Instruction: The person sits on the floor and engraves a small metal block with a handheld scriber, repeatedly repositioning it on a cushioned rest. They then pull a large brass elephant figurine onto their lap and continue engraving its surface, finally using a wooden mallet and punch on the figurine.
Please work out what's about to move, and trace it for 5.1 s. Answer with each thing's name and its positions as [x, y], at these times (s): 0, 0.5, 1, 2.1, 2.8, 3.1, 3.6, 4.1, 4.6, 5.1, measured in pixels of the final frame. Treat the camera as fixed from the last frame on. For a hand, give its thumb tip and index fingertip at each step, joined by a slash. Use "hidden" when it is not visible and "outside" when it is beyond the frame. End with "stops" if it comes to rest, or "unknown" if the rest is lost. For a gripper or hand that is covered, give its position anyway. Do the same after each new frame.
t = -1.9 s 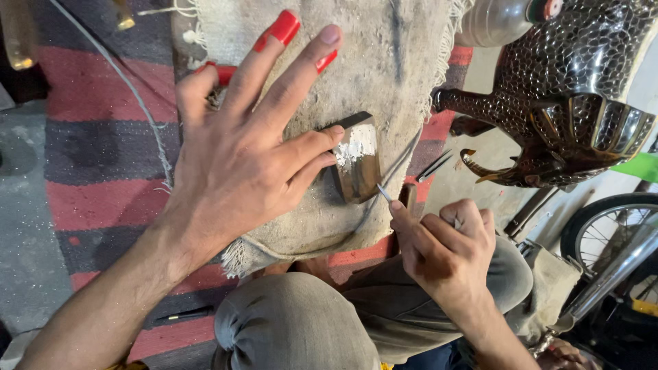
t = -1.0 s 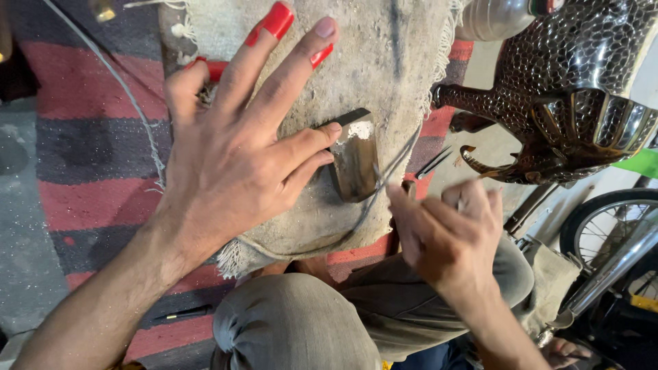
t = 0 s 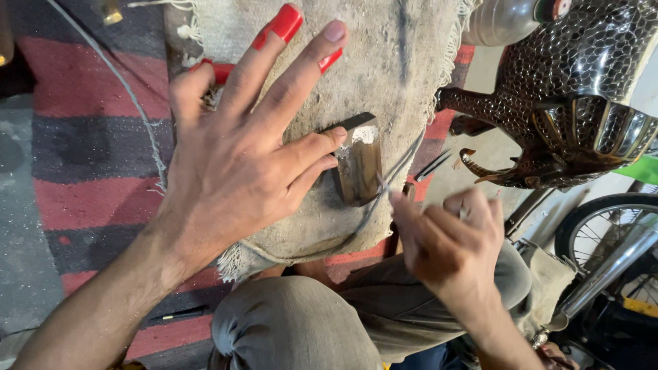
thin metal scriber: [387, 188] [387, 188] [399, 198] [410, 300] [404, 248] [402, 232] [399, 209] [393, 201] [393, 195] [394, 191]
left hand: [336, 162]/[332, 140] [336, 161]/[331, 140] [331, 170]/[337, 141] [442, 352]/[452, 306] [427, 360]/[431, 347] [419, 337]/[410, 323] [325, 183]/[320, 153] [322, 182]/[332, 144] [316, 181]/[328, 145] [315, 180]/[328, 140]
right hand: [399, 206]/[392, 195] [399, 207]/[392, 195] [412, 215]/[404, 200] [390, 295]/[393, 273] [416, 334]/[413, 296] [410, 314]/[410, 296] [409, 222]/[417, 216] [400, 214]/[408, 206] [402, 204]/[407, 196] [401, 199]/[405, 190]

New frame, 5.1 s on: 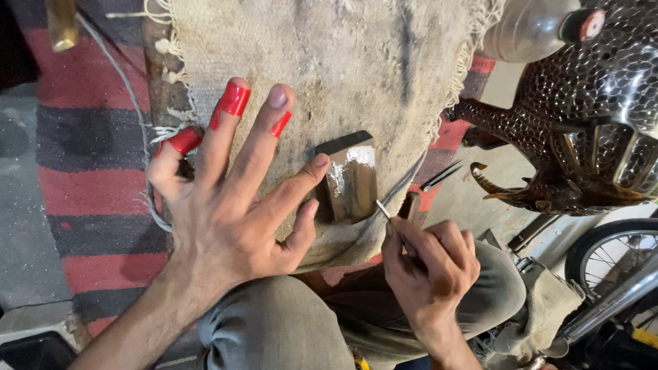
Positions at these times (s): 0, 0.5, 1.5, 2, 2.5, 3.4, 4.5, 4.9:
thin metal scriber: [387, 214] [384, 210] [383, 188] [380, 180] [383, 178] [381, 175] [381, 197] [380, 175]
right hand: [394, 222]/[397, 215] [394, 222]/[394, 213] [392, 205]/[396, 201] [391, 202]/[393, 197] [395, 201]/[397, 195] [395, 201]/[395, 196] [392, 210]/[393, 209] [395, 200]/[396, 194]

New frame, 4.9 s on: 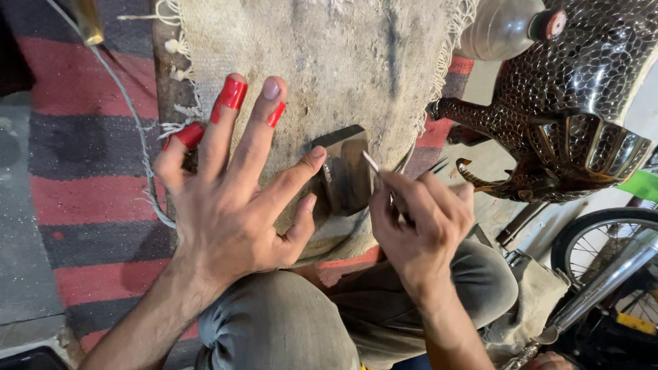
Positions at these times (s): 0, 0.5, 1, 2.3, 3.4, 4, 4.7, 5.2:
thin metal scriber: [373, 165] [375, 171] [375, 178] [375, 177] [374, 171] [375, 191] [379, 197] [379, 210]
right hand: [388, 189]/[389, 182] [390, 192]/[389, 188] [385, 198]/[387, 195] [385, 194]/[385, 193] [387, 191]/[388, 187] [385, 207]/[384, 206] [386, 206]/[387, 203] [388, 219]/[389, 215]

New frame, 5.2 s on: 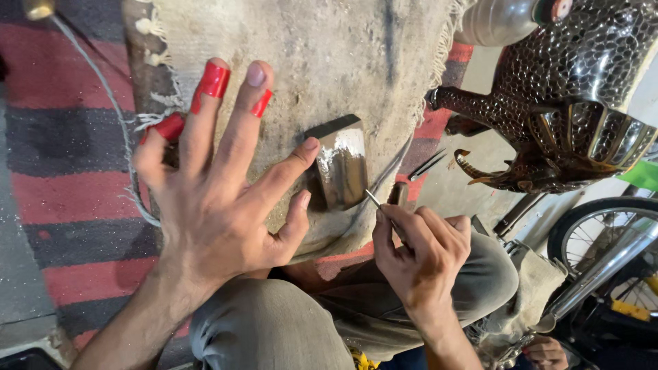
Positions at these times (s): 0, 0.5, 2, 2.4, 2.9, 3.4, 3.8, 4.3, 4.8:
thin metal scriber: [376, 203] [383, 200] outside outside [447, 351] [395, 243] [378, 212] [379, 188] [400, 214]
left hand: [299, 188]/[307, 149] [304, 191]/[310, 152] outside outside outside [387, 243]/[376, 221] [295, 162]/[315, 154] [289, 170]/[311, 148] [285, 169]/[312, 140]
right hand: [386, 213]/[387, 209] [392, 215]/[395, 214] outside outside [428, 361]/[427, 336] [400, 256]/[405, 252] [385, 226]/[391, 216] [387, 201]/[393, 193] [407, 223]/[414, 215]

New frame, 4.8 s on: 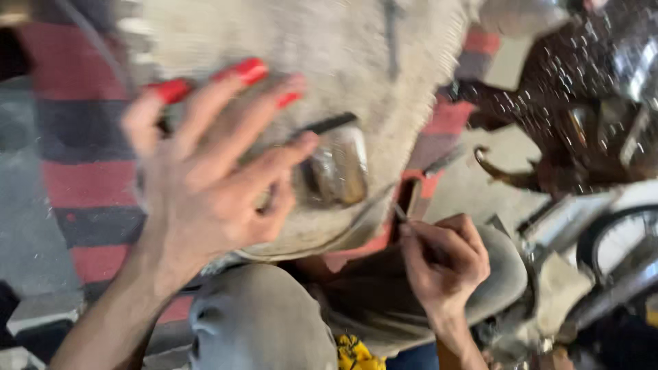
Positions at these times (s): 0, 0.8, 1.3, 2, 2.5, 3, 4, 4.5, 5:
thin metal scriber: [401, 215] [372, 194] [373, 198] [370, 169] [372, 167] [372, 165] [373, 173] [372, 181] [372, 190]
right hand: [408, 224]/[415, 217] [380, 209]/[386, 201] [382, 208]/[387, 202] [382, 185]/[386, 181] [385, 184]/[388, 180] [384, 182]/[388, 178] [382, 188]/[387, 190] [382, 197]/[385, 199] [381, 205]/[383, 202]

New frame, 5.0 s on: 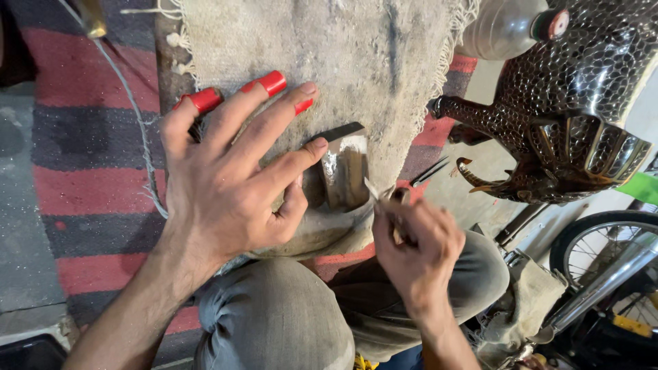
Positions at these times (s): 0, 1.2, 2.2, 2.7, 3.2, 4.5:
thin metal scriber: [374, 193] [375, 178] [376, 167] [374, 167] [374, 164] [377, 201]
right hand: [383, 207]/[385, 204] [382, 195]/[387, 192] [384, 187]/[389, 186] [383, 186]/[388, 184] [382, 186]/[387, 185] [384, 213]/[385, 211]

